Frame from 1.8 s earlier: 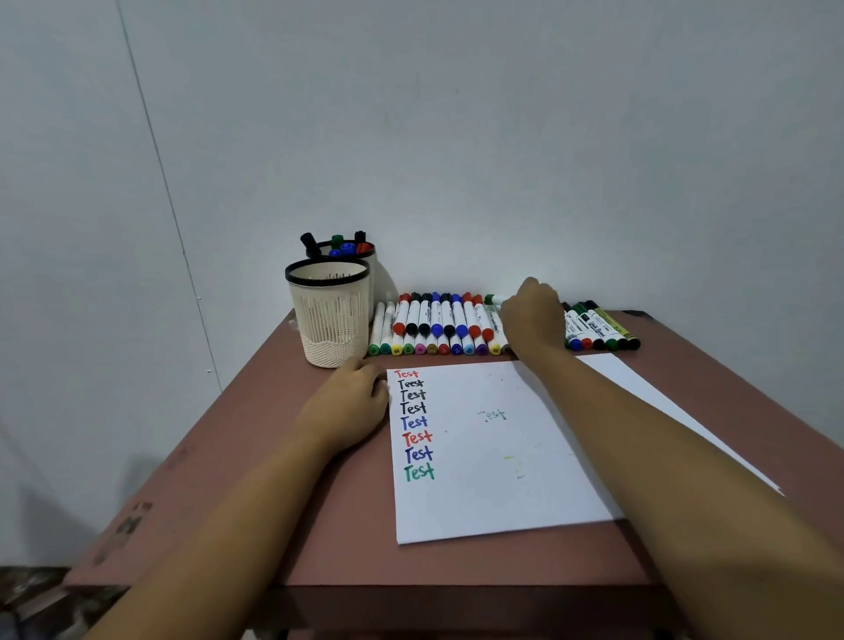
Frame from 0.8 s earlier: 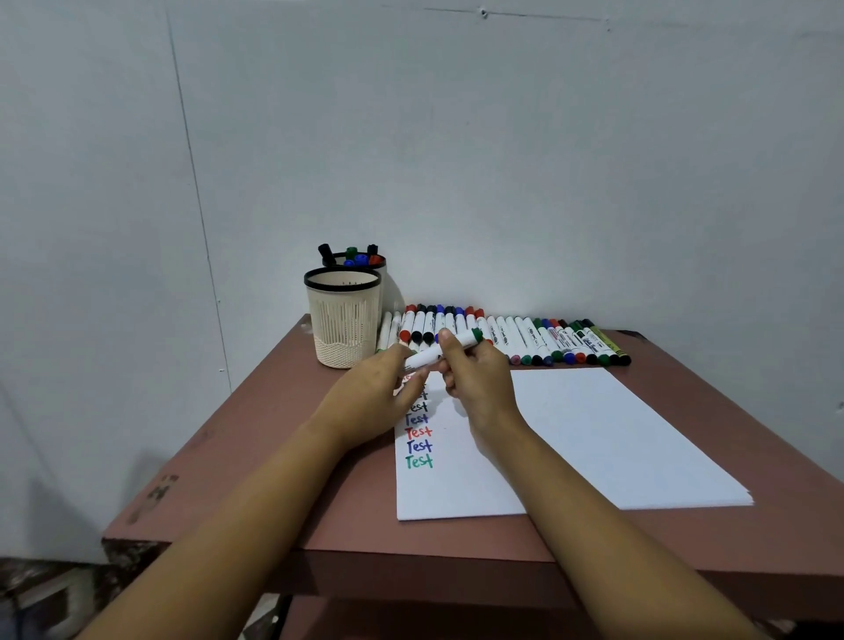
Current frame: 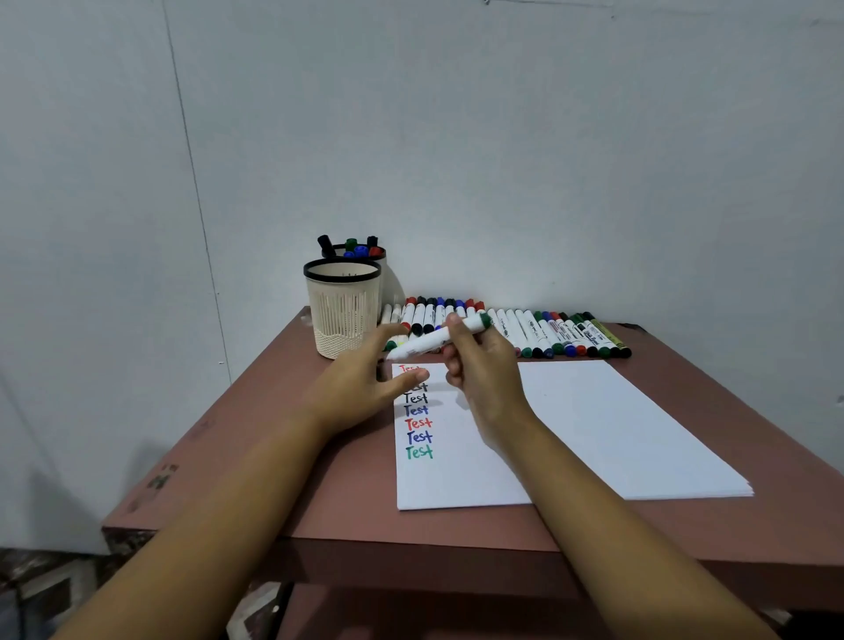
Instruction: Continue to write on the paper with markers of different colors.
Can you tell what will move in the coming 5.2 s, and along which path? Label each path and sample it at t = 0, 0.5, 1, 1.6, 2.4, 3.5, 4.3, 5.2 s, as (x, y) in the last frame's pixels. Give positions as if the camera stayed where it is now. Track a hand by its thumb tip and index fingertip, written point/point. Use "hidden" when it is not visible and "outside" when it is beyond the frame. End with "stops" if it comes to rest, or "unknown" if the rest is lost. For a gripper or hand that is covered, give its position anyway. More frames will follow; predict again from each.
white marker with green ends: (439, 338) (478, 341) (447, 392) (445, 393) (446, 395) (451, 395) (492, 369) (465, 336)
left hand: (422, 366)/(412, 331) (364, 359)/(380, 348) (387, 366)/(388, 351) (388, 364)/(392, 353) (388, 365)/(392, 354) (389, 366)/(391, 354) (383, 351)/(396, 334) (425, 368)/(427, 332)
right hand: (449, 314)/(442, 332) (447, 351)/(456, 338) (413, 414)/(424, 416) (413, 413)/(423, 417) (410, 415)/(421, 419) (421, 404)/(437, 420) (453, 369)/(459, 369) (446, 331)/(438, 340)

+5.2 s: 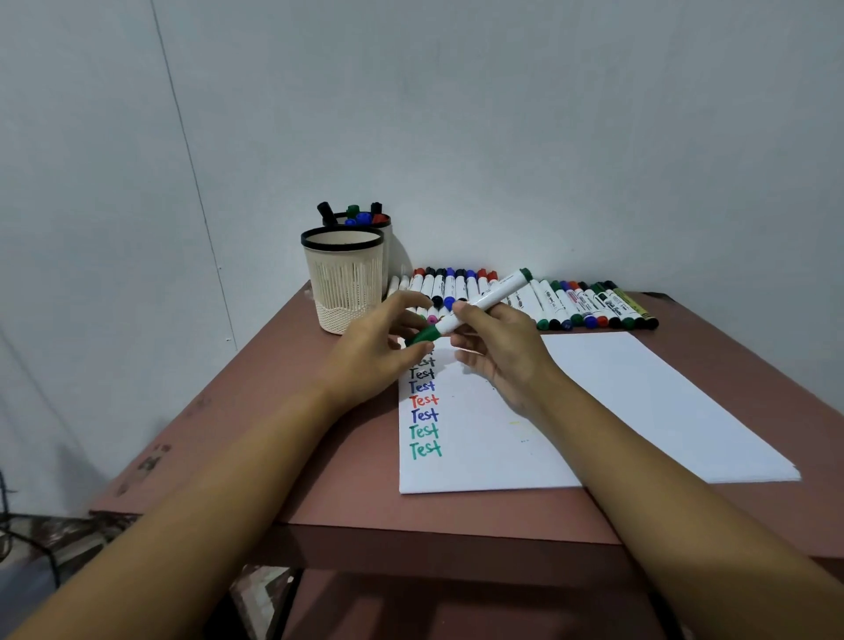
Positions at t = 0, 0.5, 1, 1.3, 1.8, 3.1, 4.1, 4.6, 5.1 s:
white marker with green ends: (475, 306) (472, 303) (474, 301) (465, 294) (338, 153) (352, 211) stops
white marker with red ends: (493, 277) (493, 277) (493, 277) (493, 277) (493, 277) (493, 277) (494, 283) (458, 319) (460, 339)
left hand: (432, 342)/(433, 303) (432, 318)/(433, 314) (431, 311)/(427, 339) (432, 299)/(437, 305) (326, 128)/(319, 139) (411, 288)/(417, 288) (400, 351)/(400, 342) (413, 345)/(407, 298) (435, 353)/(433, 338)
right hand: (453, 302)/(446, 311) (453, 299)/(449, 309) (450, 301)/(443, 307) (457, 289)/(445, 316) (442, 352)/(447, 337) (442, 348)/(448, 341) (516, 274)/(521, 279) (496, 307)/(492, 319) (470, 310)/(465, 333)

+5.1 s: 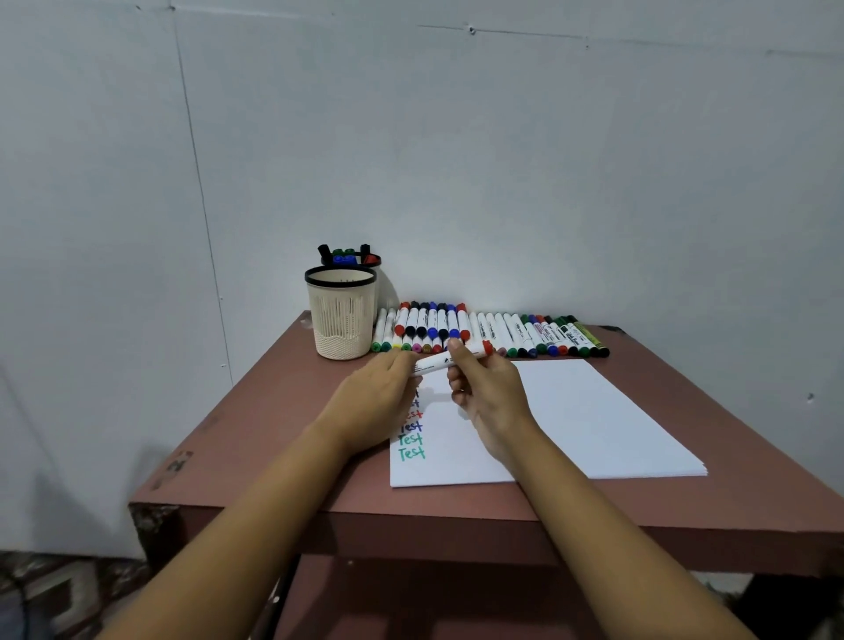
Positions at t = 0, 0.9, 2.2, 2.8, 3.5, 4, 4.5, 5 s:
white marker with red ends: (440, 360) (437, 360) (446, 408) (445, 413) (450, 408) (453, 403) stops
left hand: (420, 374)/(418, 362) (425, 373)/(418, 347) (391, 371)/(386, 350) stops
right hand: (449, 338)/(445, 357) (453, 334)/(444, 356) (412, 418)/(428, 425) (414, 424)/(428, 436) (415, 415)/(432, 427) (420, 411)/(441, 424) (422, 405)/(444, 420) (425, 401)/(444, 418)

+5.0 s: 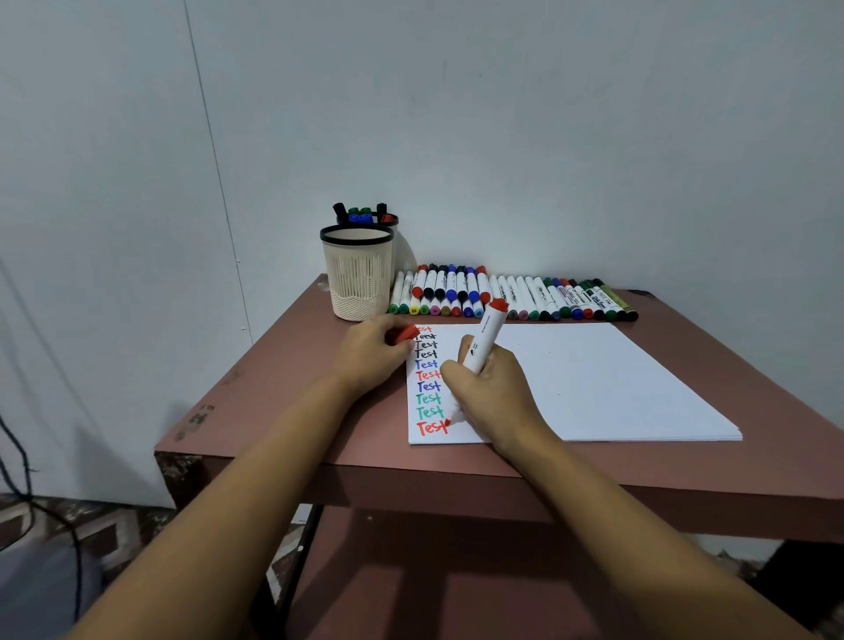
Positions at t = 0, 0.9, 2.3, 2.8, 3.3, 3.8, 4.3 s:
white marker with red ends: (477, 355) (496, 293) (471, 303) (392, 183) (371, 194) (379, 217) hidden
left hand: (411, 334)/(408, 314) (429, 326)/(431, 303) (440, 319)/(451, 318) (379, 166)/(376, 163) (368, 179)/(363, 160) (371, 185)/(379, 176) (406, 325)/(408, 325)
right hand: (444, 360)/(464, 376) (469, 290)/(465, 296) (444, 301)/(444, 311) (454, 338)/(454, 324) (452, 337)/(452, 320) (452, 338)/(452, 321) (453, 334)/(455, 331)

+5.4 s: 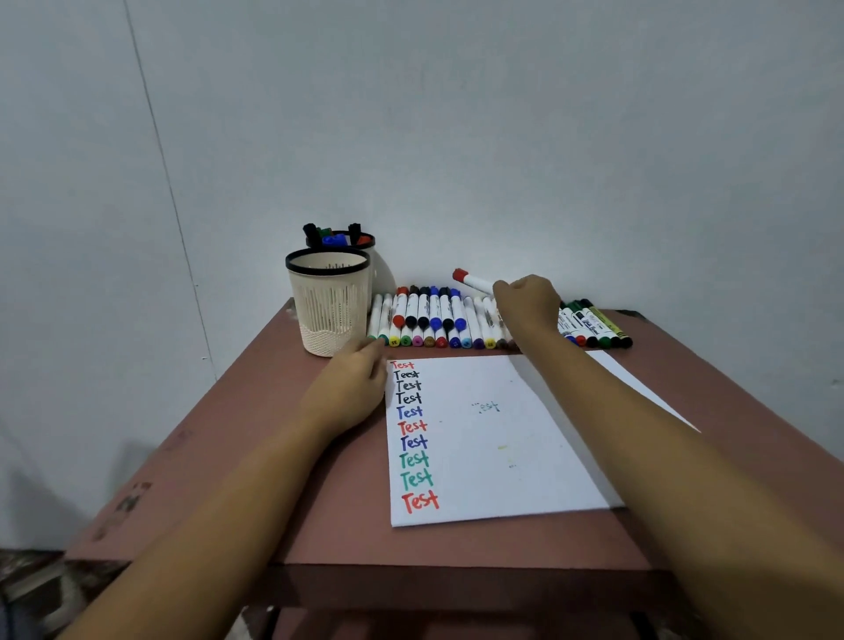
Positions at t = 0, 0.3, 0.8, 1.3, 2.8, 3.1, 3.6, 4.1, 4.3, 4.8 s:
red whiteboard marker with black lettering: (491, 288) (452, 336) (436, 340) (441, 335) (460, 328) (458, 329) (459, 328) (464, 326) stops
left hand: (383, 352)/(387, 335) (410, 362)/(405, 307) (424, 358)/(408, 356) (438, 348)/(422, 359) (385, 341)/(380, 326) stops
right hand: (504, 287)/(509, 301) (494, 320)/(500, 339) (440, 324)/(442, 341) (449, 317)/(451, 334) (433, 337)/(432, 346) (429, 338)/(430, 346) (429, 334)/(430, 343) (437, 332)/(441, 341) (435, 333)/(438, 344) (440, 328)/(446, 339)

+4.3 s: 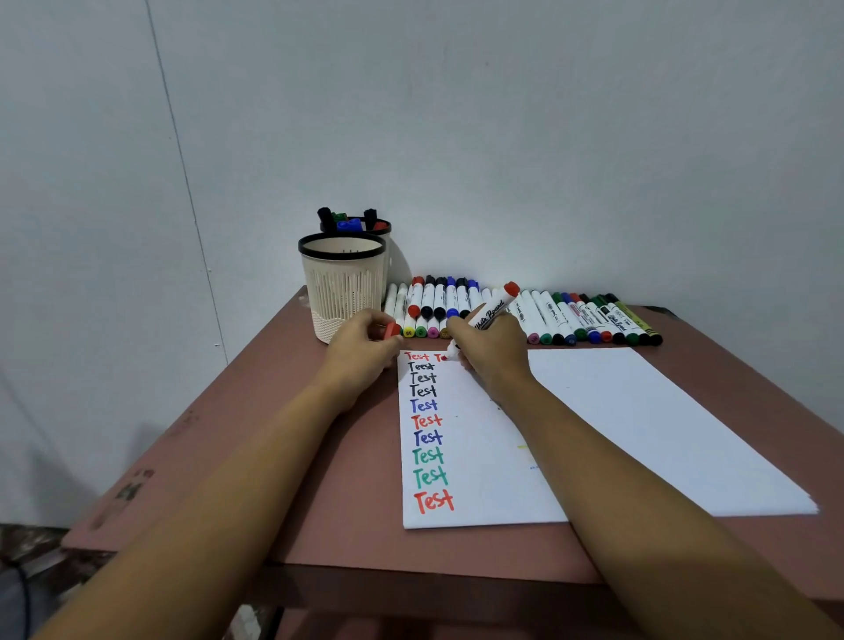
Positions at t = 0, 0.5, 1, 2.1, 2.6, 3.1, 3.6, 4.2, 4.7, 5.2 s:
red whiteboard marker with black lettering: (483, 318) (488, 316) (490, 315) (493, 295) (470, 302) (467, 299) (440, 302) (356, 185) (368, 220) (363, 224)
left hand: (401, 330)/(397, 316) (401, 332)/(397, 316) (400, 332)/(397, 318) (415, 332)/(416, 315) (430, 326)/(433, 325) (422, 323)/(439, 344) (418, 291)/(416, 299) (356, 149)/(341, 138) (368, 186)/(367, 195) (393, 357)/(399, 352)
right hand: (453, 324)/(455, 335) (458, 318)/(464, 330) (460, 319)/(471, 332) (461, 292)/(462, 300) (446, 289)/(447, 314) (435, 296)/(441, 316) (505, 272)/(488, 288) (454, 355)/(448, 342) (453, 354)/(447, 339) (465, 324)/(468, 346)

